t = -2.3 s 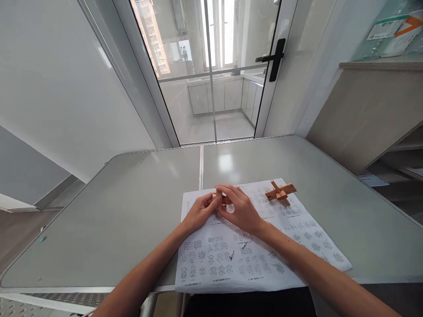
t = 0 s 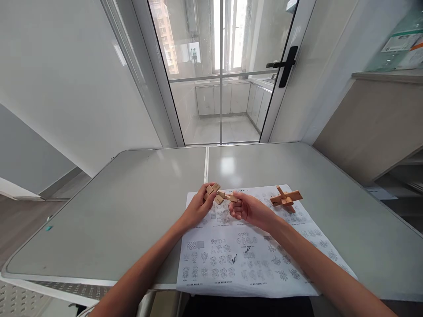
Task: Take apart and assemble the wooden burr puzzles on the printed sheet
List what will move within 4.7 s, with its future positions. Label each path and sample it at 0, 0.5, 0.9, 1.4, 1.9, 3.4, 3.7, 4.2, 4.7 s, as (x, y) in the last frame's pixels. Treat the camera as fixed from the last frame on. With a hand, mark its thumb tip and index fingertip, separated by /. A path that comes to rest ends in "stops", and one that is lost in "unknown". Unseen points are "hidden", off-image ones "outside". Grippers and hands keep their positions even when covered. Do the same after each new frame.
light wooden burr puzzle: (214, 193) (222, 201) (221, 201) (219, 197) (223, 200) (221, 205) stops
left hand: (216, 192)/(218, 186) (230, 209)/(229, 193) (219, 193)/(224, 191) (216, 189)/(221, 191) (218, 193)/(223, 193) (230, 220)/(230, 195) stops
right hand: (231, 191)/(228, 200) (233, 189)/(227, 201) (232, 190)/(220, 196) (230, 199)/(219, 192) (224, 208)/(220, 194) (226, 207)/(221, 204) (231, 198)/(219, 201) (228, 200)/(218, 200) (228, 198)/(227, 205)

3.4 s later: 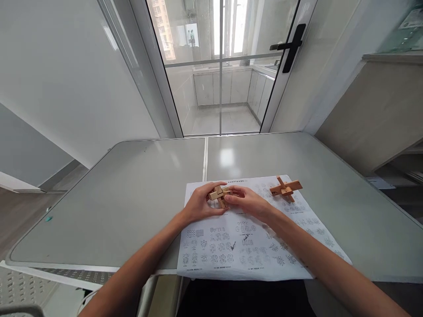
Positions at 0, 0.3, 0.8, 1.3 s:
right hand: (225, 197)/(219, 194) (229, 188)/(217, 191) stops

